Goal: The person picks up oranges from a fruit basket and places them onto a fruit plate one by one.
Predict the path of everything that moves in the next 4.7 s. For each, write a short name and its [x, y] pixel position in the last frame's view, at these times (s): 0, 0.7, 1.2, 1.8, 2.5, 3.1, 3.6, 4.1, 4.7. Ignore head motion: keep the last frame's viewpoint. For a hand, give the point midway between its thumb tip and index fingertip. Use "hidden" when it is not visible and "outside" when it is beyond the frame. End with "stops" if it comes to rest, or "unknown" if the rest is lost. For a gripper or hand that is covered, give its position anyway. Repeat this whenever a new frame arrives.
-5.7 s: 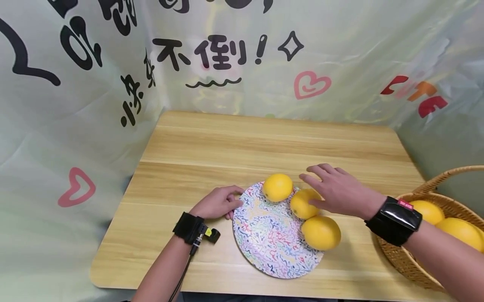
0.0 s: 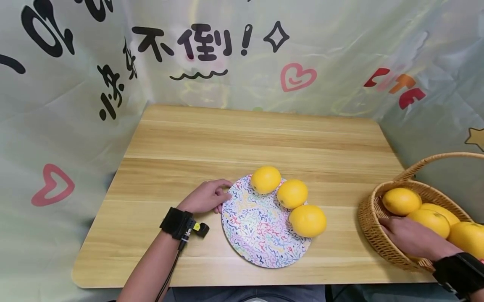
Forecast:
large round orange: [417, 249] hidden hidden [414, 245] [402, 229] [386, 217] [353, 223] [323, 240] [295, 258]
right hand: [385, 231] [385, 231] [385, 232] [385, 229] [388, 217] [371, 208] [339, 222] [309, 240] [280, 264]

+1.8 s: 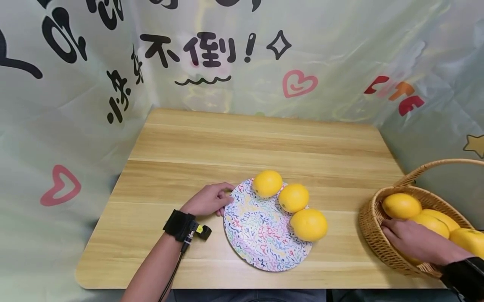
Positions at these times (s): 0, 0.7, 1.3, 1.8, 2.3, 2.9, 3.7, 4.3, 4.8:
large round orange: [414, 249] [402, 233] [386, 220] [354, 226] [324, 242] [297, 260] [288, 255] [288, 253] [291, 251]
right hand: [386, 233] [388, 221] [371, 212] [340, 224] [310, 242] [281, 266] [275, 261] [276, 262] [281, 257]

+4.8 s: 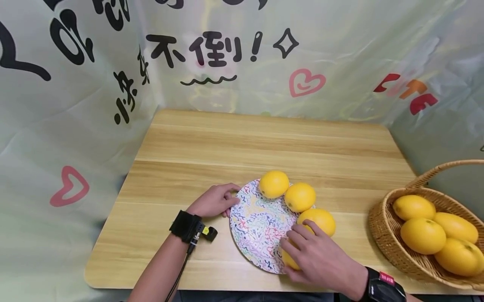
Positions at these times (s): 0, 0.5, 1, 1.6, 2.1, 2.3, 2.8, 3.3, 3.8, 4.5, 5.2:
right hand: [288, 260] [283, 263] [288, 261] [337, 231] [369, 224] [385, 219] [409, 219] [414, 231] [410, 232] [409, 230] [407, 229]

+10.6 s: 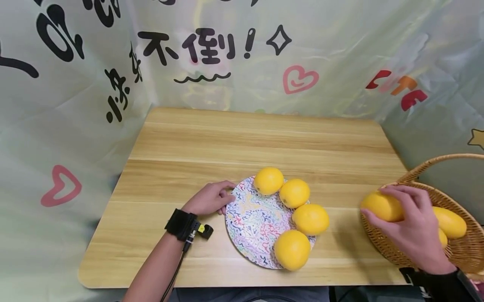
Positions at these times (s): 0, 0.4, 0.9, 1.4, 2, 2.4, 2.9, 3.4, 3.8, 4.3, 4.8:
plump yellow orange: [382, 207] [348, 205] [322, 202] [302, 203] [290, 208] [281, 211] [277, 213] [275, 212] [274, 210] stops
right hand: [382, 206] [341, 207] [313, 205] [294, 207] [280, 212] [272, 216] [266, 220] [264, 221] [264, 218] [271, 217] [292, 214]

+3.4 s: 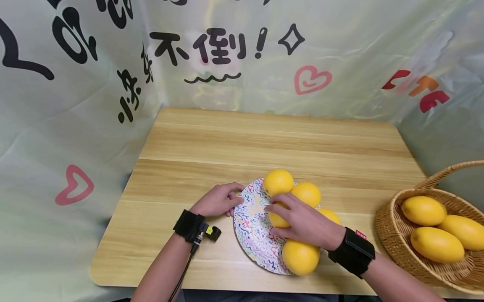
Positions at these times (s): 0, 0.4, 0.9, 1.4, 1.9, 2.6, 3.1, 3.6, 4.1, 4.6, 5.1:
right hand: [273, 225] [273, 222] [280, 221] [302, 219] [337, 214] [396, 217] [418, 227] [422, 232] [419, 233] [418, 237] [418, 240]

